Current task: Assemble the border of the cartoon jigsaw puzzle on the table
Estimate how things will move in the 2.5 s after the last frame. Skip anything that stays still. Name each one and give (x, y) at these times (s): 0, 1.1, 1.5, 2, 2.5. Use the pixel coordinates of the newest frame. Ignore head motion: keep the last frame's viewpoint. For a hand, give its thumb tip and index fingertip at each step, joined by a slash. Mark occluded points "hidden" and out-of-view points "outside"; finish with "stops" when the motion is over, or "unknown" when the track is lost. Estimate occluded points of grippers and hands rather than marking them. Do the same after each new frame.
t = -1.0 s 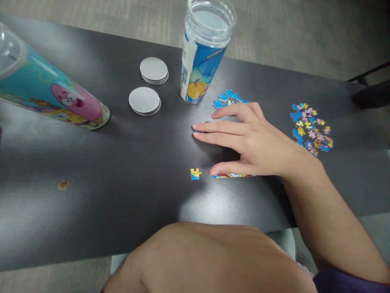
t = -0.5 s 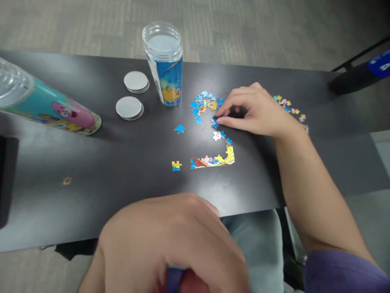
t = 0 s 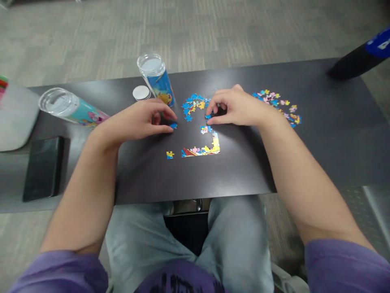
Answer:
blue puzzle piece: (174, 126) (206, 123) (208, 123) (208, 122) hidden
blue puzzle piece: (208, 117) (215, 123) (212, 124) stops
left hand: (172, 132)/(173, 124) (203, 127)/(202, 122) (204, 124)/(204, 121) (204, 123)/(204, 121) (209, 130)/(194, 138)

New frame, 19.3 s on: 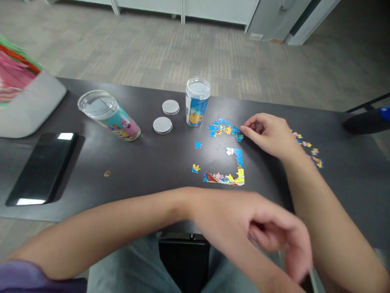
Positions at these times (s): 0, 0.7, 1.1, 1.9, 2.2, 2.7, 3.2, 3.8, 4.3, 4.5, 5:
dark blue patterned puzzle piece: (239, 138) (239, 138) (239, 138) (240, 136) (244, 136) (235, 131) (236, 131) (238, 131) hidden hidden hidden
left hand: (282, 215)/(247, 167) (215, 113)/(172, 77) (204, 106)/(176, 77) (194, 170)/(194, 158) (190, 168)/(192, 164) (190, 170)/(189, 171) (194, 144)/(195, 141) (197, 143)/(193, 143) (197, 146)/(194, 143) (195, 145)/(195, 142) (205, 145)/(206, 143)
right hand: (236, 130)/(244, 132) (243, 128)/(247, 131) (244, 128)/(247, 130) (236, 140)/(242, 137) (239, 141)/(244, 135) (233, 137)/(238, 133) (234, 137)/(238, 137) (238, 131)/(236, 131) (219, 140)/(210, 136) (219, 142)/(211, 133) (218, 144)/(213, 138)

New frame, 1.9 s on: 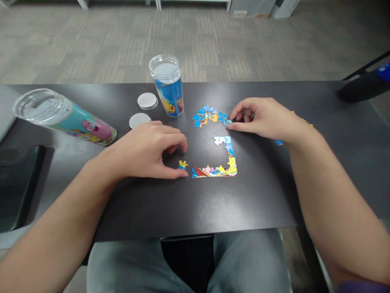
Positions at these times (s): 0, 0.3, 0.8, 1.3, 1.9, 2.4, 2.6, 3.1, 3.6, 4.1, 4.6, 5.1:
blue, red and yellow puzzle piece: hidden hidden hidden hidden hidden (202, 127) (202, 129) (201, 132) (200, 133) (200, 134) (199, 134) (197, 142)
left hand: (182, 167)/(180, 154) (179, 165)/(180, 160) (178, 167)/(177, 168) (179, 139)/(181, 135) (181, 137)/(179, 137) (181, 140)/(180, 138) (180, 140)/(181, 136) (189, 138)/(194, 136) (190, 143)/(193, 138) (191, 144)/(193, 139) (189, 144)/(194, 129) (191, 147)/(191, 139)
right hand: (225, 127)/(231, 123) (228, 128)/(233, 121) (222, 125)/(227, 120) (222, 124)/(226, 124) (227, 118)/(225, 118) (206, 131)/(197, 127) (206, 133)/(197, 124) (205, 134)/(200, 129) (206, 135)/(203, 131) (204, 136)/(202, 132) (206, 130)/(202, 128) (224, 113)/(224, 113)

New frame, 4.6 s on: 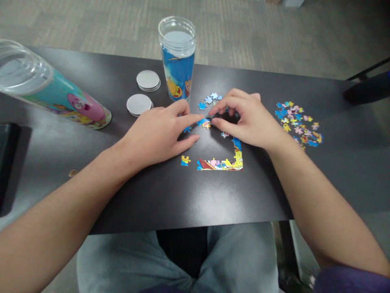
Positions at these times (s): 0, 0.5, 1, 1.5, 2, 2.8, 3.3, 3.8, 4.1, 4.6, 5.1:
yellow and blue puzzle piece: (185, 161) (185, 161) (185, 161) (185, 161) (185, 161) (185, 161) (185, 161) (186, 160) (183, 159) (175, 151) (177, 156)
blue, red and yellow puzzle piece: (205, 124) (202, 132) (203, 138) (198, 138) (198, 139) (199, 141) (197, 141) (197, 141) (196, 142) (191, 150) (192, 150)
left hand: (193, 134)/(198, 119) (196, 137)/(196, 129) (198, 134)/(188, 136) (198, 143)/(199, 135) (199, 144)/(192, 136) (195, 144)/(193, 136) (190, 143)/(191, 137) (178, 161)/(184, 154) (178, 156)/(181, 155) (175, 153)/(173, 148) (175, 154)/(177, 152)
right hand: (213, 120)/(208, 118) (233, 103)/(233, 104) (230, 106)/(228, 105) (227, 107)/(228, 105) (233, 102)/(233, 103) (222, 112)/(227, 108) (220, 111)/(225, 106) (200, 138)/(203, 136) (199, 140)/(200, 141) (198, 143)/(197, 146) (194, 150)/(192, 147)

